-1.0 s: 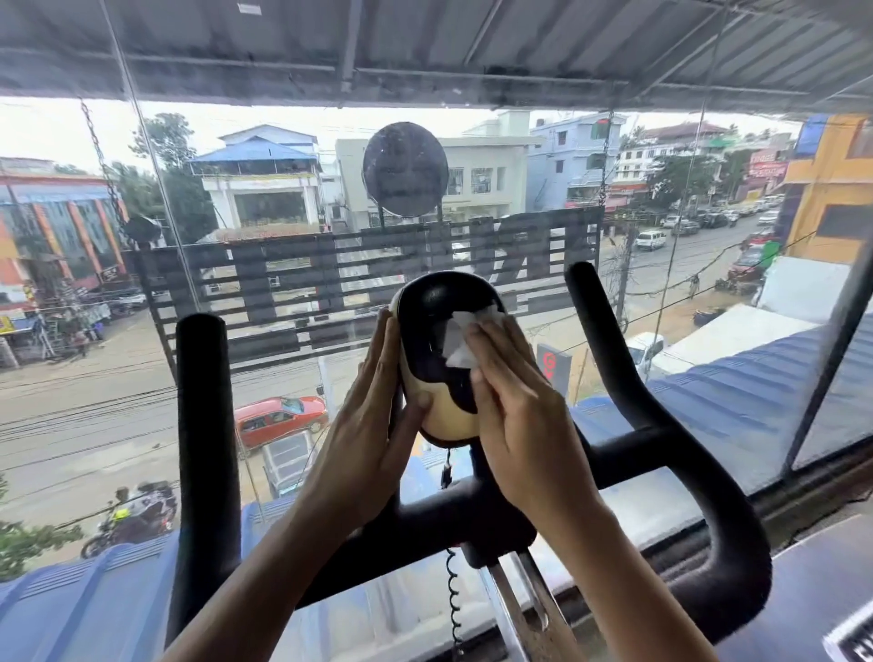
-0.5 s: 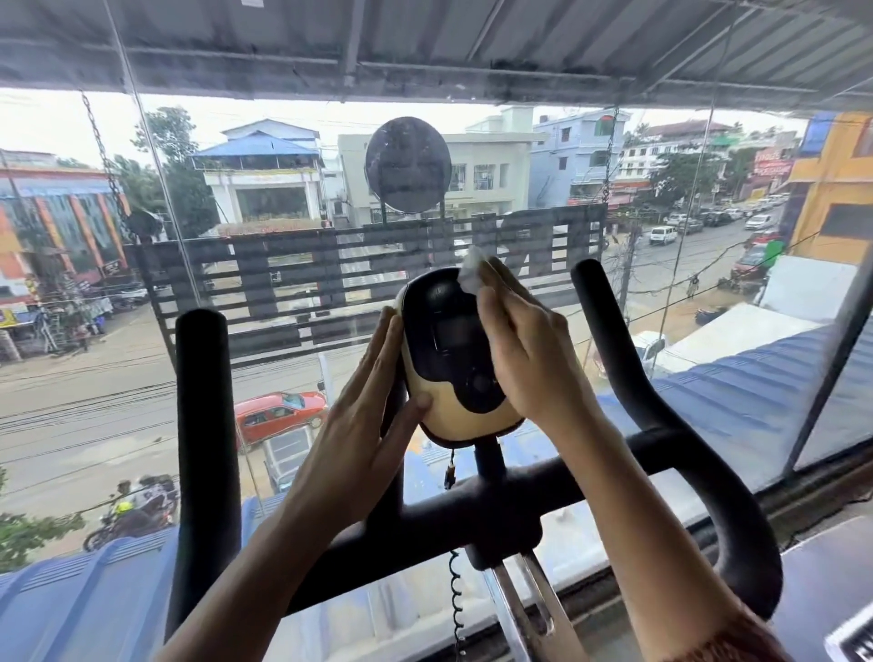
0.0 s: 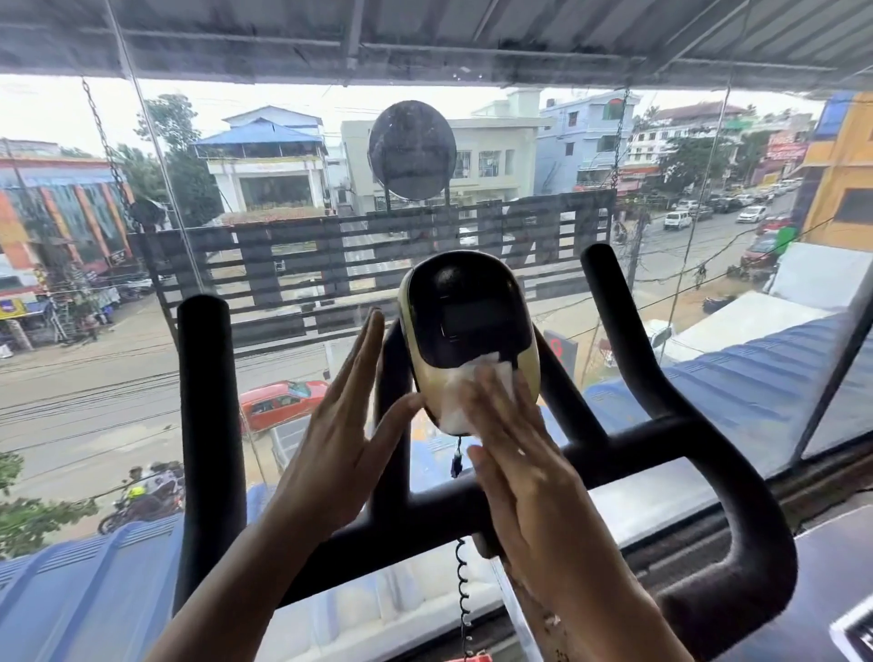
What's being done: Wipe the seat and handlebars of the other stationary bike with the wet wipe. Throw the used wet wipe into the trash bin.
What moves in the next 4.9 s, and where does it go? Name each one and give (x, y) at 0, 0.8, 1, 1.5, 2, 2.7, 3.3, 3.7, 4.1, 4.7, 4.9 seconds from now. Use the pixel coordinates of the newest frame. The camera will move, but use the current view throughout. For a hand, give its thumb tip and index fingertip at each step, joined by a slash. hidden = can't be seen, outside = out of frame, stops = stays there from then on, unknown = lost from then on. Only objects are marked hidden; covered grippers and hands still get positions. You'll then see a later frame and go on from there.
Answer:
white wet wipe: (475, 386) (525, 343) (509, 392) outside hidden hidden hidden hidden hidden hidden hidden
left hand: (425, 396)/(379, 308) (436, 404)/(397, 319) (440, 412)/(428, 336) outside unknown
right hand: (474, 428)/(469, 361) (505, 380)/(525, 334) (492, 434)/(482, 410) outside unknown

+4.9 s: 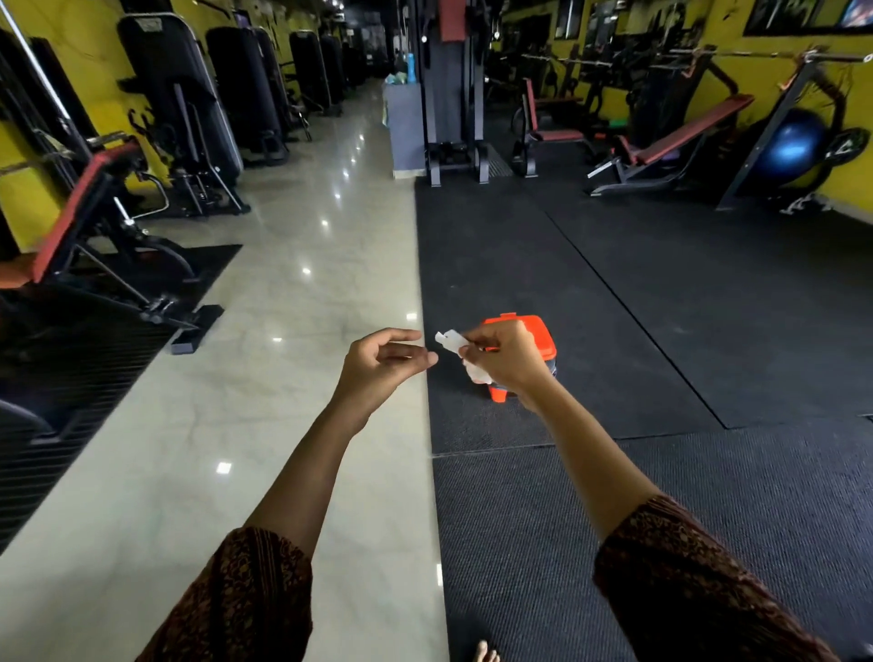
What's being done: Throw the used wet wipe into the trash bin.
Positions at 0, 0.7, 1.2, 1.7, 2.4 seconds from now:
white wet wipe: (464, 354) (505, 249) (534, 228) (552, 213) (548, 220)
left hand: (435, 358)/(424, 338) (480, 237)/(476, 229) (513, 219)/(511, 214) (532, 205)/(527, 200) (533, 210)/(527, 208)
right hand: (463, 350)/(459, 349) (504, 244)/(501, 243) (533, 226)/(532, 225) (553, 209)/(550, 210) (549, 218)/(546, 219)

